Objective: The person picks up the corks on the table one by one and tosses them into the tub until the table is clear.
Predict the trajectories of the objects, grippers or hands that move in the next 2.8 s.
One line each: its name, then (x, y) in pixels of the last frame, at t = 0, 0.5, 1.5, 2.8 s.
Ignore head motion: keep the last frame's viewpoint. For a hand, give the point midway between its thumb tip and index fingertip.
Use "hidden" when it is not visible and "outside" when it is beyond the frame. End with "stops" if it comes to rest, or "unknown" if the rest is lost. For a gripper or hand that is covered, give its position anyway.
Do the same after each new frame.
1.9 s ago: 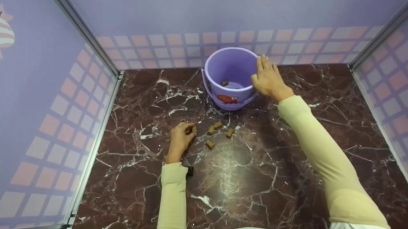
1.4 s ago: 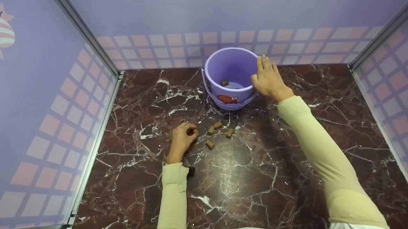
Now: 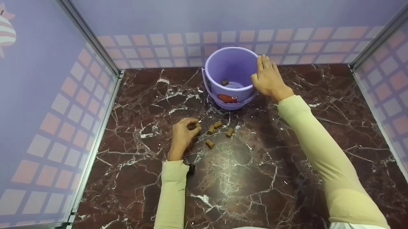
small brown cork: (198, 125) (200, 120) (208, 103) (221, 82)
left hand: (197, 121) (200, 116) (207, 101) (220, 78)

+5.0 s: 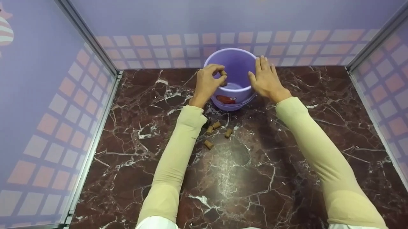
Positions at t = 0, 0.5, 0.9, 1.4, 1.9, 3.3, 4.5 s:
left hand: (223, 70) (223, 70) (223, 70) (223, 71) (222, 72) (213, 85) (204, 105)

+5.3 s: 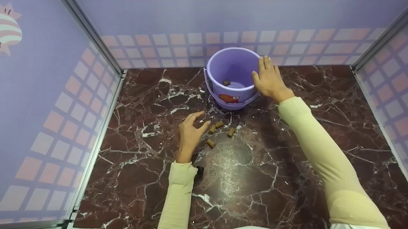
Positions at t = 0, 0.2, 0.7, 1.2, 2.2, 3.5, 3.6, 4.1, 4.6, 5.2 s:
left hand: (205, 114) (204, 116) (204, 121) (205, 126) (211, 133) (211, 138) (211, 138) (210, 138) (211, 136) (212, 134)

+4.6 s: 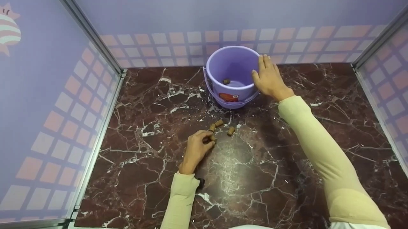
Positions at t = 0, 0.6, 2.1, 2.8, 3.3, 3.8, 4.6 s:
small brown cork: (213, 138) (214, 135) (216, 117) (216, 109) (216, 103) (221, 94) (223, 82)
left hand: (211, 135) (212, 132) (214, 114) (213, 107) (214, 100) (218, 91) (220, 80)

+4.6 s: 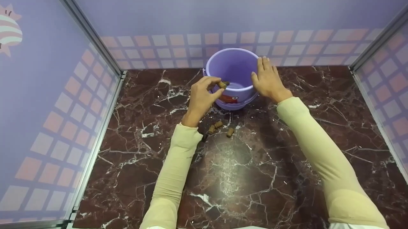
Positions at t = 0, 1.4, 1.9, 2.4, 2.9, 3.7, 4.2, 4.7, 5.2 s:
small brown cork: (222, 85) (226, 77) (226, 75) (225, 75) hidden hidden hidden hidden hidden
left hand: (219, 83) (223, 75) (224, 73) (224, 72) (224, 72) (224, 73) (223, 75) (222, 78) (220, 84)

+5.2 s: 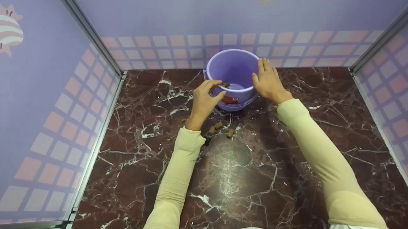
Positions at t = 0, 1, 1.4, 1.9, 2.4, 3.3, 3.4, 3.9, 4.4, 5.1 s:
left hand: (221, 85) (214, 95) (212, 97) (211, 102) (209, 105) (208, 113) (208, 114) (208, 118) (210, 121) (210, 122)

